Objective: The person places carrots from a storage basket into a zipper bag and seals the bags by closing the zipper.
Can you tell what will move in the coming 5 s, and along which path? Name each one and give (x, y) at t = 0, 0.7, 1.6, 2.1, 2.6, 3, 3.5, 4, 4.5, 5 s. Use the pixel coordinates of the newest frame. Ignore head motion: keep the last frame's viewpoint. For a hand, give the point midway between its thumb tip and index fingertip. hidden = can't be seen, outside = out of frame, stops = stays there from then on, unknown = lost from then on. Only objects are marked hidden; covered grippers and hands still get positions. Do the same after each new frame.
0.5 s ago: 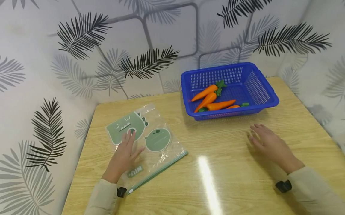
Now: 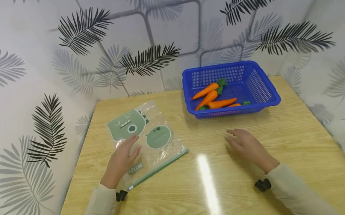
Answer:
clear zipper bag with green cartoon print: (147, 144) (147, 144) (147, 143) (147, 141) (146, 137) (151, 136) (153, 134) (155, 132) (157, 126) (159, 127)
left hand: (143, 140) (163, 153) (166, 158) (164, 155) (164, 145) (171, 143) (170, 146) (164, 137) (152, 126) (146, 127)
right hand: (224, 133) (196, 140) (185, 145) (186, 143) (177, 148) (175, 146) (180, 139) (184, 138) (187, 138) (194, 131)

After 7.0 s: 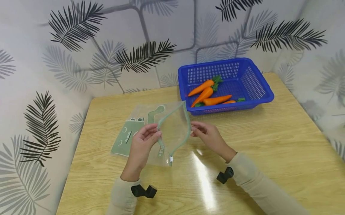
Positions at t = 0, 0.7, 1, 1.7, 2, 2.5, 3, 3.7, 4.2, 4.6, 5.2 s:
clear zipper bag with green cartoon print: (153, 133) (154, 131) (158, 126) (160, 124) (158, 123) (158, 121) (159, 119) (162, 121) (161, 119) (162, 120) (164, 122)
orange carrot with green leaves: (213, 101) (213, 101) (213, 101) (207, 102) (206, 100) (204, 96) (211, 77) (224, 38) (205, 44) (187, 67) (183, 85)
left hand: (162, 128) (160, 124) (154, 120) (148, 116) (147, 115) (147, 113) (149, 112) (151, 114) stops
right hand: (191, 125) (208, 101) (208, 98) (203, 102) unknown

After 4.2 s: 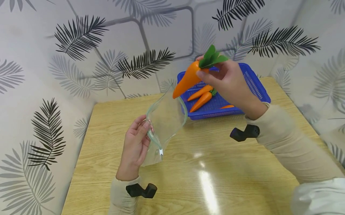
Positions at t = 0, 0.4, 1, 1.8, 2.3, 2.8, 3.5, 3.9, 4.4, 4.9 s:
orange carrot with green leaves: (191, 76) (178, 91) (176, 100) (173, 100) (172, 100) (166, 121) (151, 136) (147, 136) (148, 137) (147, 139)
left hand: (151, 119) (151, 119) (153, 119) (152, 118) (153, 119) (152, 119) (147, 118) (141, 117) (141, 119) (143, 120)
right hand: (197, 71) (182, 86) (176, 97) (176, 100) (175, 102) (174, 101) (187, 91) (199, 89) (214, 97) (222, 104)

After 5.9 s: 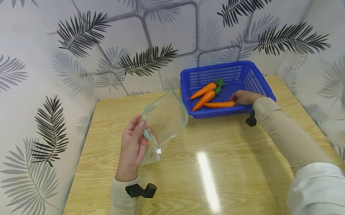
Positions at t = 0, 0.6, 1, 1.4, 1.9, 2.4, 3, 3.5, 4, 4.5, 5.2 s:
orange carrot with green leaves: (224, 105) (224, 99) (222, 95) (219, 90) (215, 78) (214, 76) (195, 92) (183, 97) (176, 102) (173, 103) (173, 105)
right hand: (228, 104) (226, 96) (223, 90) (222, 85) (221, 73) (224, 70) (203, 87) (189, 94) (180, 99) (176, 102) (175, 104)

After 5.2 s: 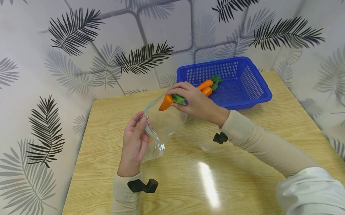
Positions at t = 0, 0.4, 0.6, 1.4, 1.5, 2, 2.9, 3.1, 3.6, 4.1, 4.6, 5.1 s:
orange carrot with green leaves: (167, 102) (157, 135) (155, 138) (151, 131) (151, 131) (151, 132) (151, 129) stops
orange carrot with green leaves: (206, 92) (206, 92) (206, 92) (206, 92) (206, 92) (206, 92) (198, 94) (199, 97) (202, 93) (202, 94) (203, 89) (204, 84)
left hand: (148, 115) (148, 115) (147, 116) (140, 115) (140, 115) (139, 116) (142, 117) stops
right hand: (171, 101) (171, 101) (174, 98) (197, 86) (200, 86) (207, 89) (204, 95) (205, 97) (209, 98) (208, 98) (208, 93) (210, 87)

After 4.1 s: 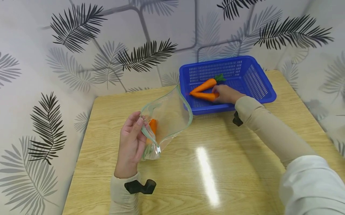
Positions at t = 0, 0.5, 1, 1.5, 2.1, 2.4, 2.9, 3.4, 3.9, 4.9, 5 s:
orange carrot with green leaves: (208, 96) (209, 90) (211, 85) (213, 81) (217, 77) (214, 78) hidden (188, 100) (176, 104) (172, 109) (172, 109)
right hand: (210, 98) (211, 93) (213, 86) (217, 82) (223, 73) (224, 72) (214, 82) (198, 91) (185, 97) (175, 104) (175, 104)

